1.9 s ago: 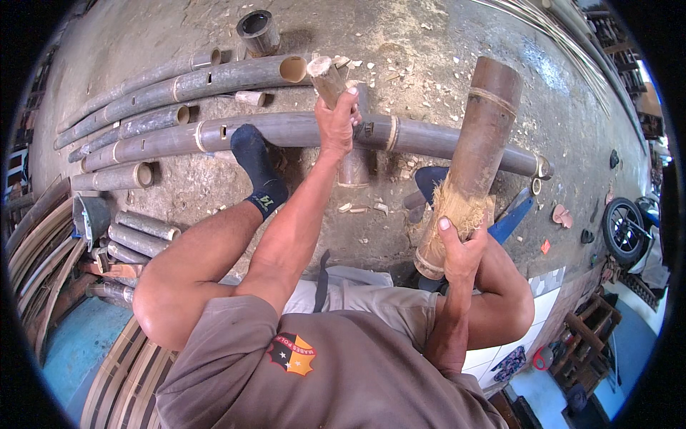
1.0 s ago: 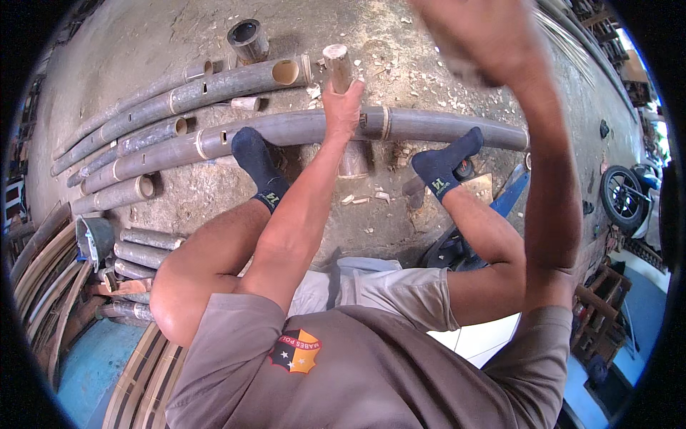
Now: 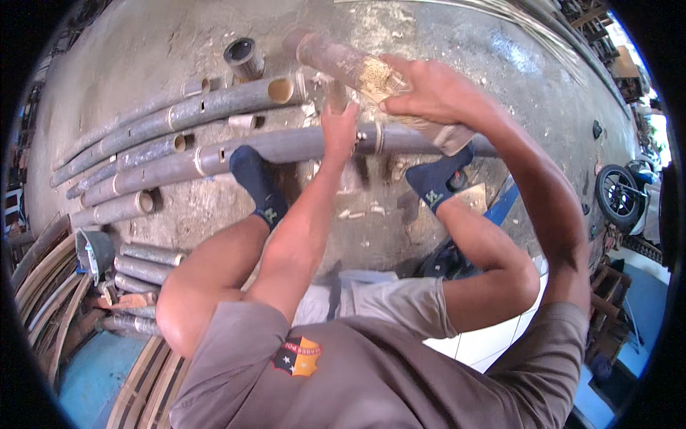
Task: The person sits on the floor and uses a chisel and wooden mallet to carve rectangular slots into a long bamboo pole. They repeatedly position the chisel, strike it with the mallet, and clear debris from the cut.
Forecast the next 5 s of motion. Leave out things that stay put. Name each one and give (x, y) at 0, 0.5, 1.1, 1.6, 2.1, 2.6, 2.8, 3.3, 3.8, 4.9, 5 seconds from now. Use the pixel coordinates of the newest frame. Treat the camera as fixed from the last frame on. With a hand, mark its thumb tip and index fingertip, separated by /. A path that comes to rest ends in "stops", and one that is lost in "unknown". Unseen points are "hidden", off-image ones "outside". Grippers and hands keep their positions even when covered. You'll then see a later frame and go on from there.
wooden-handled chisel: (338, 101) (318, 118) (323, 107) (409, 128) (408, 127) (400, 126) (392, 113) (376, 92) (381, 93) (345, 76) (349, 88)
frayed bamboo mallet: (370, 80) (423, 103) (462, 156) (483, 145) (470, 139) (467, 136) (484, 126) outside (410, 79) (459, 85) (460, 77)
left hand: (355, 96)/(349, 99) (321, 103)/(324, 108) (341, 93)/(321, 88) (418, 136)/(406, 120) (421, 135)/(404, 120) (416, 132)/(399, 118) (409, 118)/(392, 110) (390, 91)/(371, 90) (394, 98)/(376, 95) (366, 79)/(362, 87) (367, 88)/(362, 95)
right hand: (389, 90)/(385, 44) (434, 143)/(448, 94) (461, 193)/(470, 170) (475, 193)/(479, 174) (465, 189)/(471, 169) (463, 188)/(466, 172) (486, 175)/(495, 158) (444, 22)/(459, 12) (438, 97)/(441, 62) (468, 101)/(471, 80) (469, 88)/(471, 68)

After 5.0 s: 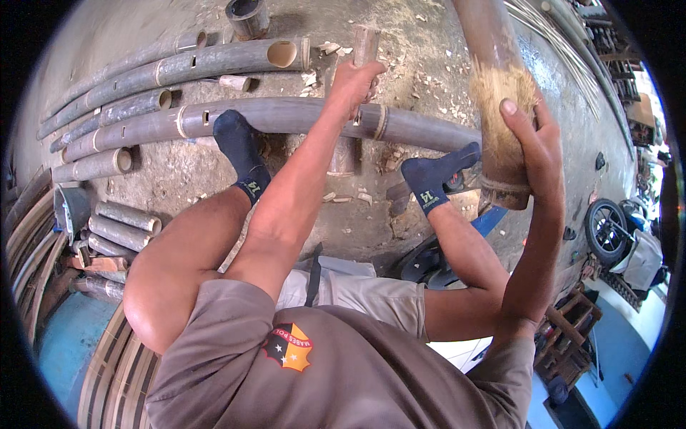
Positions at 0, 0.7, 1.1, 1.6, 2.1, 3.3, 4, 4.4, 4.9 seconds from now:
wooden-handled chisel: (362, 64) (301, 87) (352, 69) (421, 76) (410, 164) (357, 153) (349, 158) (349, 160) (374, 217)
frayed bamboo mallet: (499, 88) (474, 93) (452, 91) (369, 229) (340, 225) stops
left hand: (383, 68)/(375, 74) (314, 63)/(316, 71) (372, 71)/(365, 71) (447, 93)/(423, 66) (394, 181)/(422, 142) (313, 141)/(321, 102) (308, 139)/(321, 97) (313, 140)/(332, 96) (330, 141)/(345, 99)
right hand: (506, 101)/(508, 78) (472, 108)/(486, 75) (448, 118)/(469, 78) (381, 258)/(398, 214) (425, 147)/(416, 133) (346, 157)/(352, 150) (338, 145)/(340, 145) (340, 142)/(341, 146) (369, 197)/(367, 201)

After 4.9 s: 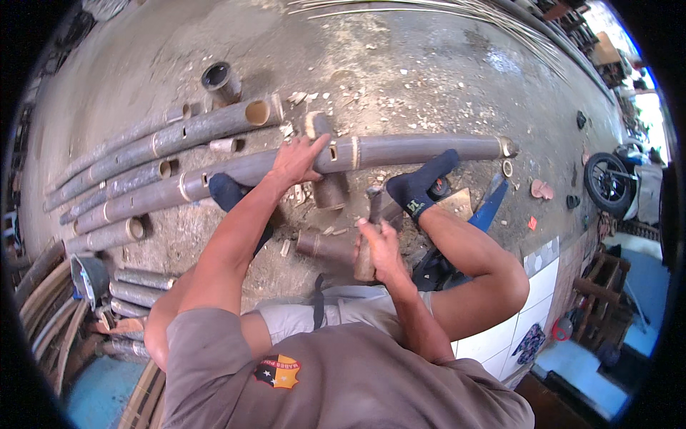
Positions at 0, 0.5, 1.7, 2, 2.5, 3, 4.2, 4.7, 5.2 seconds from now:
wooden-handled chisel: (369, 238) (364, 234) (353, 224) (369, 218) (283, 96) (184, 66) (392, 158) (380, 153) (378, 152)
frayed bamboo mallet: (343, 250) (343, 250) (343, 250) (343, 250) (343, 250) (342, 255) (483, 225) (483, 207) (479, 202)
long slotted bamboo pole: (268, 164) (244, 158) (184, 190) stops
left hand: (317, 181)/(322, 140) (233, 183)/(235, 146) (304, 186)/(300, 147) (379, 250)/(390, 209) (301, 108)/(284, 92) (190, 52)/(185, 61) (402, 168)/(393, 151) (391, 162)/(377, 147) (389, 162)/(375, 146)
right hand: (360, 221)/(360, 225) (353, 221)/(353, 225) (346, 233)/(358, 215) (364, 233)/(366, 216) (357, 248)/(371, 223) (358, 275)/(362, 252) (502, 266)/(453, 240) (464, 266)/(469, 231) (461, 263)/(470, 230)

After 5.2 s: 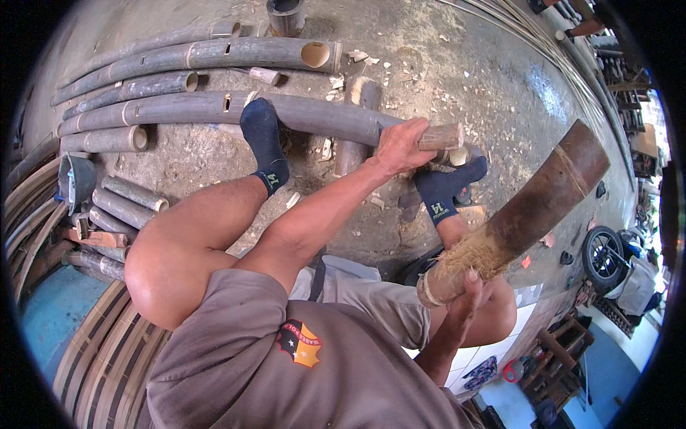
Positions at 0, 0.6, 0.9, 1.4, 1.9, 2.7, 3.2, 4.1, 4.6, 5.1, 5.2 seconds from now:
wooden-handled chisel: (424, 138) (421, 123) (412, 119) (413, 118) (420, 124) (410, 115) (386, 89) (343, 85) outside outside (301, 29)
frayed bamboo mallet: (514, 225) (607, 237) (504, 168) (591, 180) (597, 205) (494, 180) (494, 179) (482, 168) (471, 156) (476, 150) (477, 148)
left hand: (432, 152)/(424, 132) (430, 135)/(416, 122) (425, 128)/(411, 111) (425, 131)/(412, 113) (429, 138)/(414, 120) (422, 121)/(406, 110) (414, 107)/(401, 96) (361, 79)/(354, 83) outside outside (316, 20)/(312, 27)
right hand: (472, 275)/(484, 247) (537, 199)/(557, 191) (488, 197)/(510, 178) (561, 193)/(567, 183) (525, 208)/(525, 190) (472, 219)/(487, 201) (466, 220)/(483, 202) (438, 216)/(457, 200) (432, 214)/(453, 198) stops

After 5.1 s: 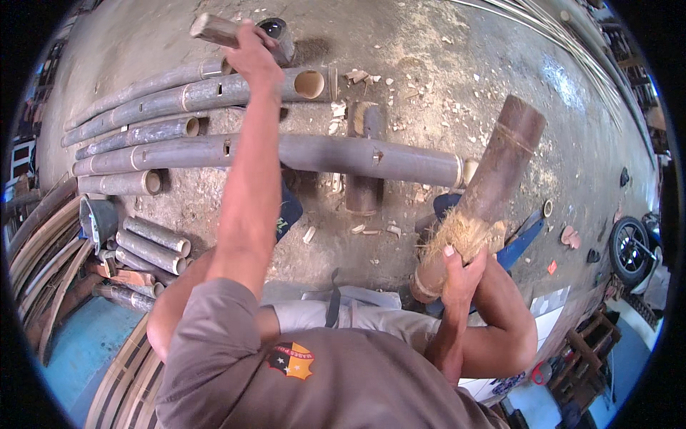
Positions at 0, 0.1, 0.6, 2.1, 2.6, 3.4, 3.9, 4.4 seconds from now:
wooden-handled chisel: (236, 38) (282, 66) (334, 125) (355, 109) (359, 113) (442, 166) (430, 147) (419, 123)
frayed bamboo mallet: (482, 198) (481, 196) (472, 206) (494, 96) (425, 87) (543, 195) (524, 206) (598, 151)
left hand: (251, 25)/(252, 33) (296, 53)/(294, 61) (352, 117)/(347, 123) (377, 114)/(373, 113) (381, 118)/(376, 119) (456, 176)/(441, 157) (443, 157)/(428, 142) (434, 129)/(416, 120)
right hand: (445, 247)/(466, 226) (443, 247)/(463, 225) (436, 255)/(457, 229) (420, 88)/(448, 39) (429, 116)/(450, 59) (508, 251)/(534, 220) (503, 250)/(522, 222) (575, 185)/(583, 156)

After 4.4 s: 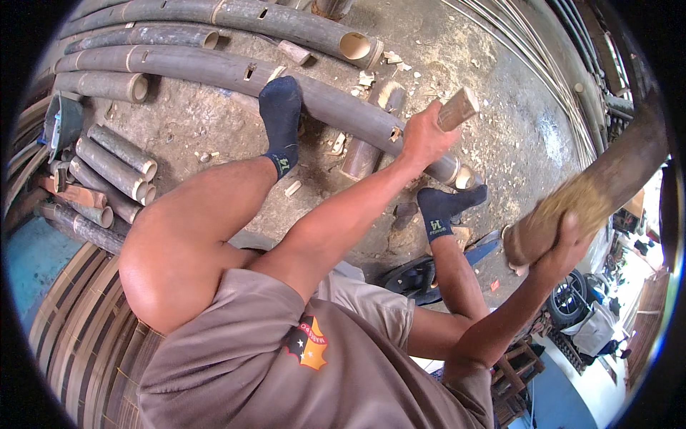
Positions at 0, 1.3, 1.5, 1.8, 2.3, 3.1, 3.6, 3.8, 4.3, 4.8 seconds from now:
wooden-handled chisel: (444, 121) (438, 116) (439, 117) (443, 140) (412, 100) (405, 93) (415, 75) (490, 175) (411, 179) (373, 162)
frayed bamboo mallet: (587, 193) (542, 123) (508, 149) (545, 176) (569, 196) (538, 274) (407, 266) (392, 266) stops
left hand: (456, 132)/(441, 118) (444, 127)/(429, 114) (445, 127)/(432, 111) (450, 140)/(441, 126) (427, 112)/(418, 107) (423, 94)/(412, 94) (442, 81)/(427, 72) (496, 199)/(497, 162) (349, 138)/(374, 100) (333, 128)/(354, 98)
right hand: (562, 211)/(569, 196) (519, 149)/(529, 129) (498, 169)/(513, 140) (519, 190)/(526, 167) (548, 182)/(548, 159) (448, 246)/(473, 220) (383, 270)/(411, 229) (396, 238)/(408, 209) (403, 172)/(412, 160) (362, 163)/(375, 158)

